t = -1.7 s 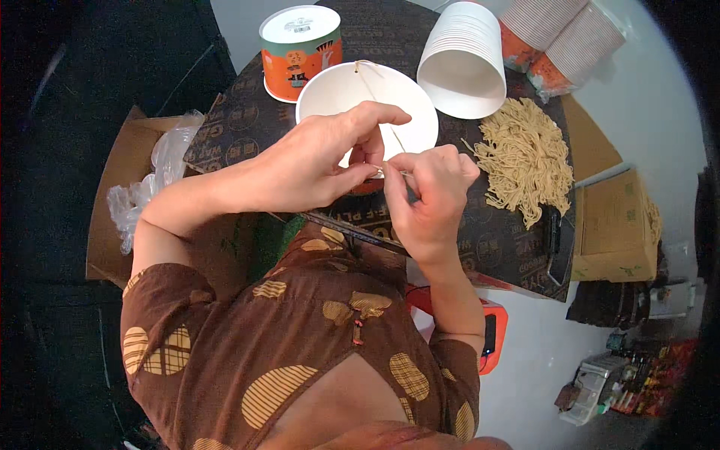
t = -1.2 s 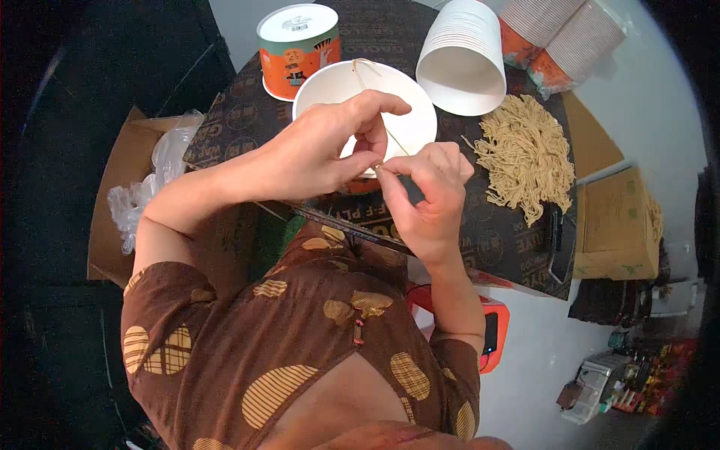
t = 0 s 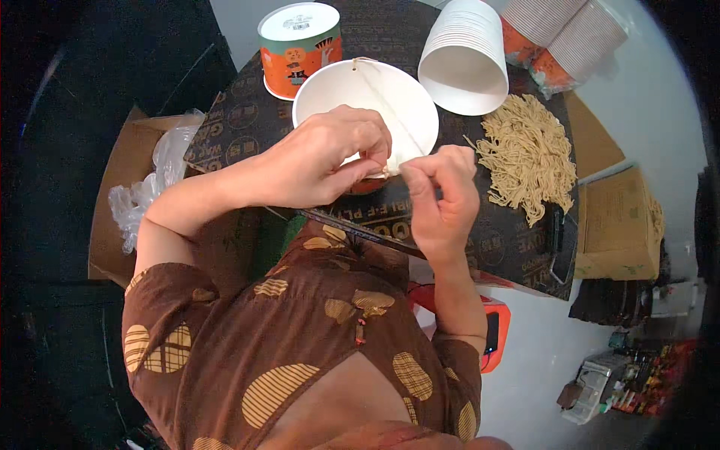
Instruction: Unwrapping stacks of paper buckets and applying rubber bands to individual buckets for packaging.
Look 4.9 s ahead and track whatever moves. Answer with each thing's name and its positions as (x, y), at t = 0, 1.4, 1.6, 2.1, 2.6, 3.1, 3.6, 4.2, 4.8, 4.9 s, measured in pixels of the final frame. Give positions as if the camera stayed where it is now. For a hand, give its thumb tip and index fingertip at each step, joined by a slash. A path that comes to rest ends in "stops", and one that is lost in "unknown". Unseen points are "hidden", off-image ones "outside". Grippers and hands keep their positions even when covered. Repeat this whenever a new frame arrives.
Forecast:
orange printed paper bucket: (366, 118) (283, 141) (170, 104) (195, 14) (297, 7) (330, 12) (315, 41) (300, 41) (315, 57) (308, 67)
orange printed paper bucket: (300, 49) (300, 49) (300, 49) (300, 49) (300, 49) (369, 107) (338, 136) (327, 130) hidden hidden
tan string: (403, 127) (343, 171) (167, 155) (218, 79) hidden hidden hidden hidden hidden hidden
left hand: (370, 168)/(370, 161) (243, 73)/(238, 63) (121, 76)/(111, 75) (223, 22)/(216, 22) (325, 29)/(320, 31) (345, 39)/(348, 29) (380, 80)/(375, 64) (371, 87)/(371, 63) (375, 122)/(376, 106) (368, 141)/(370, 126)
right hand: (406, 168)/(412, 173) (468, 235)/(454, 232) (485, 228)/(468, 226) (481, 229)/(465, 226) (481, 228)/(465, 227) (377, 208)/(387, 158) (358, 181)/(369, 126) (350, 167)/(370, 107) (364, 177)/(367, 136) (392, 182)/(395, 149)

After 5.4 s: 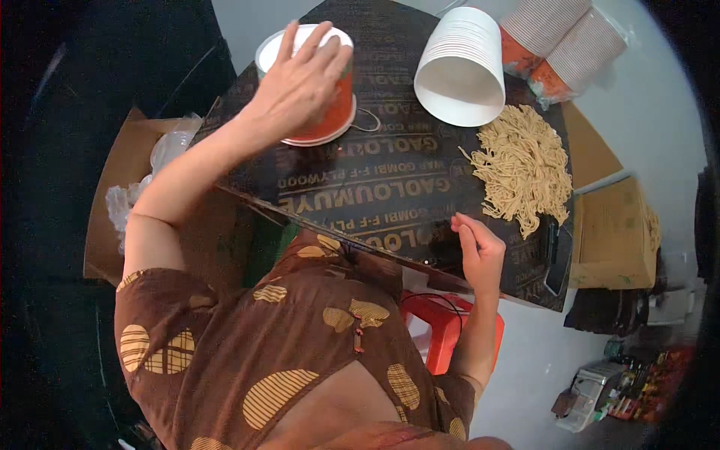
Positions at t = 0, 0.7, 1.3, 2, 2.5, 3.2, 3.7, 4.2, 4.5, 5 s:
orange printed paper bucket: (307, 81) (335, 54) stops
orange printed paper bucket: hidden (463, 88) (452, 93) (416, 146) (420, 145) (453, 132) (454, 135) (456, 138) stops
tan string: hidden hidden hidden hidden hidden (451, 204) (444, 184) (447, 187) (448, 191) (459, 200)
left hand: (325, 75)/(343, 45) (442, 62)/(448, 53) (438, 62)/(451, 55) (375, 96)/(408, 75) (379, 184)/(378, 159) (399, 182)/(415, 170) (407, 192)/(419, 179) (413, 194)/(421, 182) (417, 197)/(426, 185) (424, 210)/(440, 193)
right hand: (462, 227)/(459, 216) (463, 228)/(458, 217) (462, 228)/(457, 218) (502, 174)/(503, 165) (499, 179)/(499, 179) (449, 209)/(454, 209) (448, 193)/(453, 179) (447, 197)/(459, 183) (445, 198)/(458, 185) (448, 197)/(465, 189)

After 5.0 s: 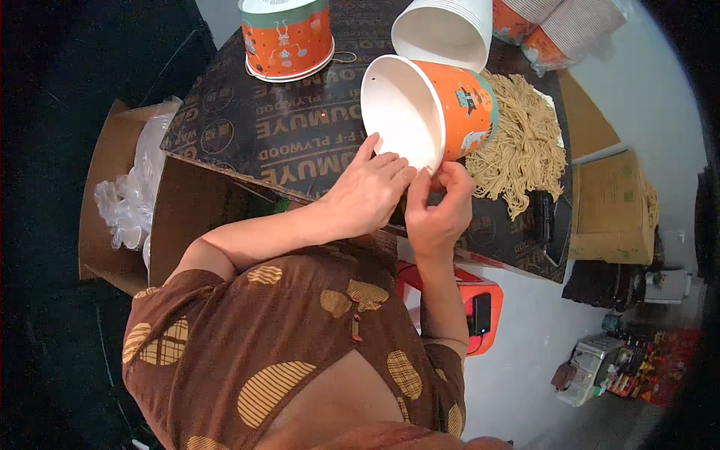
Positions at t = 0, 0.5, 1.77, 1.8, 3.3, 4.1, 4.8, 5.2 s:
orange printed paper bucket: (428, 112) (418, 109) (365, 100) (367, 100) (395, 97) (404, 123) (404, 123) (413, 134)
tan string: (432, 177) (438, 178) (441, 161) (441, 161) (385, 219) (391, 234) (391, 231) (399, 230)
left hand: (396, 186)/(413, 168) (427, 174)/(432, 165) (344, 159)/(350, 150) (345, 159)/(351, 150) (372, 164)/(372, 154) (391, 218)/(394, 208) (387, 221)/(386, 216) (378, 193)/(387, 176)
right hand: (421, 173)/(439, 164) (426, 174)/(444, 167) (489, 156)/(513, 126) (489, 156)/(514, 125) (389, 220)/(391, 209) (421, 205)/(415, 203) (393, 219)/(393, 205) (410, 232)/(409, 235)

